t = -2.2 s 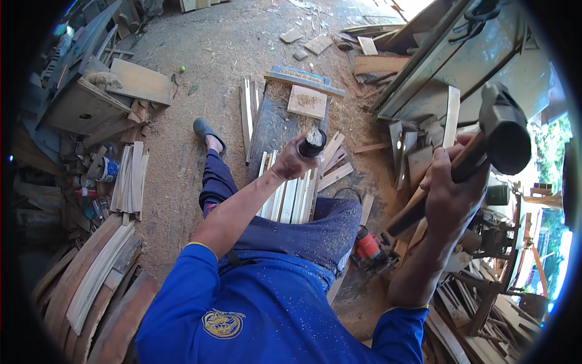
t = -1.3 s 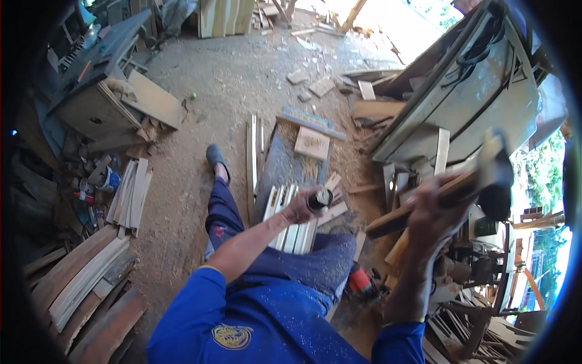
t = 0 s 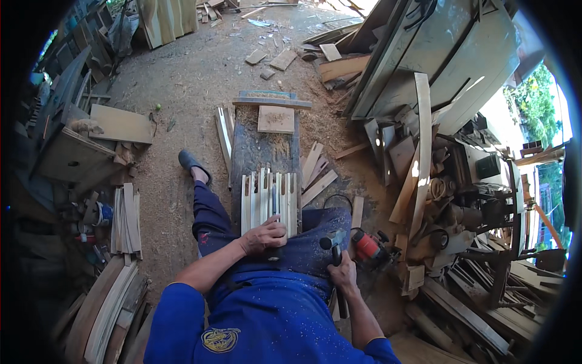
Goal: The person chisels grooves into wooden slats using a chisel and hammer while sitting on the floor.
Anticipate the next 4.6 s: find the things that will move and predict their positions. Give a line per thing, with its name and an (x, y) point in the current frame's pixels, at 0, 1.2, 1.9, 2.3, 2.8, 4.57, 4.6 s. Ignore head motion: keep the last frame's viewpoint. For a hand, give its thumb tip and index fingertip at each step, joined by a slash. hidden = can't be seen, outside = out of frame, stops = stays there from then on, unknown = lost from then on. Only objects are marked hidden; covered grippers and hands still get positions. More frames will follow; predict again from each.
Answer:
small sledge hammer with wooden handle: (336, 258) (338, 253) (339, 252) (352, 232) (319, 145) (335, 252) (338, 253)
chisel with black wrapped handle: (276, 218) (286, 159) (296, 155) (290, 150) (289, 166) (257, 151) (260, 145)
left hand: (279, 246)/(285, 242) (304, 166)/(301, 162) (313, 165)/(308, 160) (308, 158)/(305, 154) (306, 173)/(304, 165) (287, 161)/(282, 156) (284, 142)/(276, 136)
right hand: (333, 265)/(340, 257) (335, 261)/(341, 256) (336, 259)/(342, 256) (348, 241)/(355, 236) (342, 167)/(343, 155) (332, 260)/(339, 255) (332, 259)/(340, 255)

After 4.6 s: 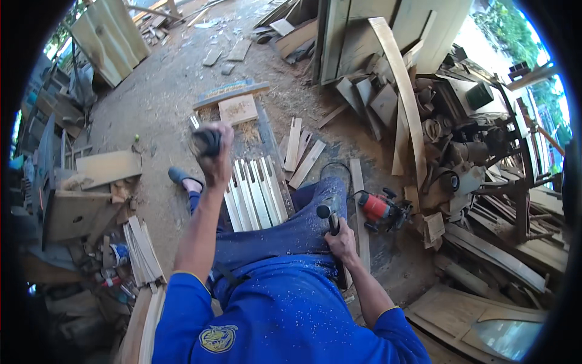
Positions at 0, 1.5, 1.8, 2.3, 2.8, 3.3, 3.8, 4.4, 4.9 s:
small sledge hammer with wooden handle: (334, 225) (336, 219) (336, 219) (335, 218) (333, 216) (336, 202) (332, 158) (315, 165) (306, 158)
chisel with black wrapped handle: (207, 144) (250, 143) (248, 142) (248, 140) (268, 128) (264, 135) (254, 137) (276, 143) (260, 147)
left hand: (230, 132)/(221, 130) (269, 145)/(265, 138) (268, 145)/(263, 138) (268, 145)/(265, 137) (286, 137)/(281, 130) (282, 145)/(279, 135) (272, 144)/(270, 136) (289, 152)/(288, 134) (277, 151)/(273, 143)
right hand: (330, 233)/(337, 226) (332, 230)/(335, 225) (332, 230)/(336, 225) (331, 229)/(336, 225) (331, 227)/(336, 224) (333, 213)/(340, 207) (318, 173)/(326, 162) (309, 184)/(314, 165) (302, 174)/(306, 152)

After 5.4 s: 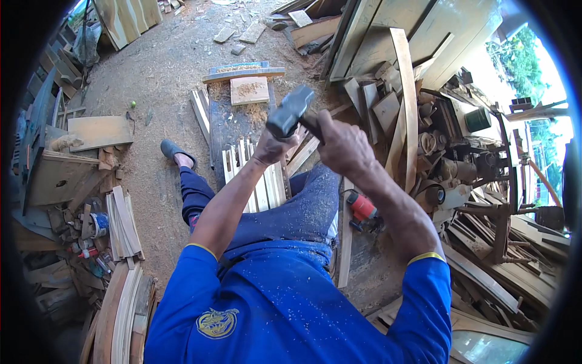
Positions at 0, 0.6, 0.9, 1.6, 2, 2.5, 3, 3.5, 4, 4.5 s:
small sledge hammer with wooden handle: (305, 118) (299, 96) (300, 137) (304, 159) (326, 194) (325, 216) (332, 213) (348, 232) (347, 289) (351, 284)
chisel with black wrapped handle: (277, 139) (270, 137) (274, 153) (263, 109) (277, 205) (283, 111) (172, 200) (185, 241) (200, 296) (199, 290)
left hand: (297, 142)/(296, 133) (283, 148)/(283, 138) (293, 153)/(295, 133) (274, 108)/(273, 103) (284, 207)/(287, 203) (302, 112)/(303, 98) (184, 207)/(188, 191) (199, 245)/(200, 228) (213, 299)/(208, 285) (208, 288)/(202, 281)
right hand: (327, 135)/(327, 126) (323, 123)/(326, 105) (317, 154)/(319, 139) (309, 185)/(319, 172) (321, 215)/(330, 207) (318, 230)/(328, 222) (324, 223)/(329, 218) (340, 242)/(344, 238) (340, 298)/(344, 293) (346, 295)/(347, 290)

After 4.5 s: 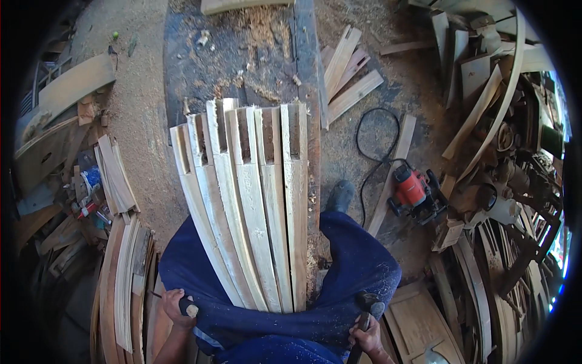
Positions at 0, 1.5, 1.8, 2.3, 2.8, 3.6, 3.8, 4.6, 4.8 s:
small sledge hammer with wooden handle: (366, 318) (345, 328) (341, 327) (322, 284) (314, 275) (335, 258) (327, 281) (355, 308) (356, 304)
chisel with black wrapped handle: (180, 304) (203, 319) (217, 327) (231, 294) (225, 275) (229, 295) (232, 318) outside outside
left hand: (191, 299)/(184, 294) (215, 315)/(207, 309) (231, 333)/(233, 324) (242, 305)/(232, 284) (235, 290)/(231, 272) (233, 308)/(235, 290) (228, 329)/(237, 314) outside outside
right hand: (354, 332)/(358, 323) (336, 334)/(341, 327) (335, 332)/(336, 322) (315, 288)/(317, 281) (303, 286)/(306, 270) (335, 256)/(332, 248) (325, 278)/(321, 277) (346, 313)/(353, 303) (346, 310)/(355, 299)

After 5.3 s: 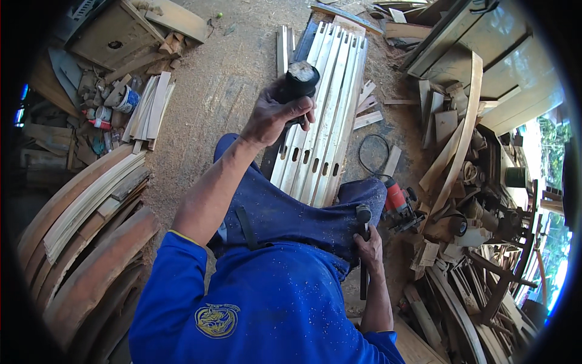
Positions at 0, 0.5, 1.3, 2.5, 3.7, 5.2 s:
small sledge hammer with wooden handle: (365, 234) (367, 233) (366, 232) (321, 117) (456, 99) (365, 175)
chisel with black wrapped handle: (296, 91) (289, 98) (289, 97) (285, 134) (293, 136) (301, 109)
left hand: (309, 102)/(313, 90) (308, 102)/(309, 93) (311, 100)/(306, 95) (310, 135)/(305, 118) (316, 157)/(313, 134) (319, 126)/(317, 117)
right hand: (357, 236)/(365, 229) (360, 235)/(366, 231) (359, 235)/(366, 229) (353, 132)/(357, 127) (430, 104)/(441, 97) (350, 176)/(358, 169)

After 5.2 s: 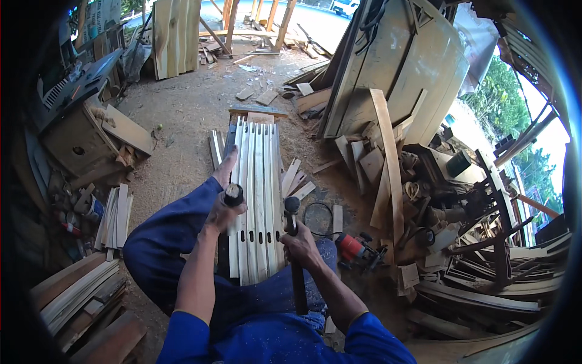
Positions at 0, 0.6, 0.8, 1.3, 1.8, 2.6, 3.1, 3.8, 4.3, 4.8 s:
small sledge hammer with wooden handle: (293, 232) (280, 222) (268, 225) (260, 222) (260, 222) (260, 222) (260, 222) (260, 222) (275, 221) (281, 244)
chisel with black wrapped handle: (232, 199) (227, 218) (232, 213) (232, 238) (233, 260) (235, 268) (191, 219) (206, 181) (220, 175) (226, 173)
left hand: (248, 208)/(244, 203) (243, 217)/(240, 216) (248, 214)/(243, 212) (237, 211)/(234, 200) (239, 287)/(243, 280) (240, 293)/(244, 289) (207, 218)/(198, 204) (221, 185)/(207, 162) (236, 171)/(234, 160) (244, 170)/(240, 168)
right hand: (282, 237)/(288, 230) (274, 228)/(281, 221) (263, 223)/(275, 214) (211, 200)/(207, 192) (232, 318)/(214, 307) (238, 326)/(222, 323) (229, 243)/(237, 223) (241, 287)/(235, 272) (284, 241)/(289, 227) (293, 263)/(296, 245)

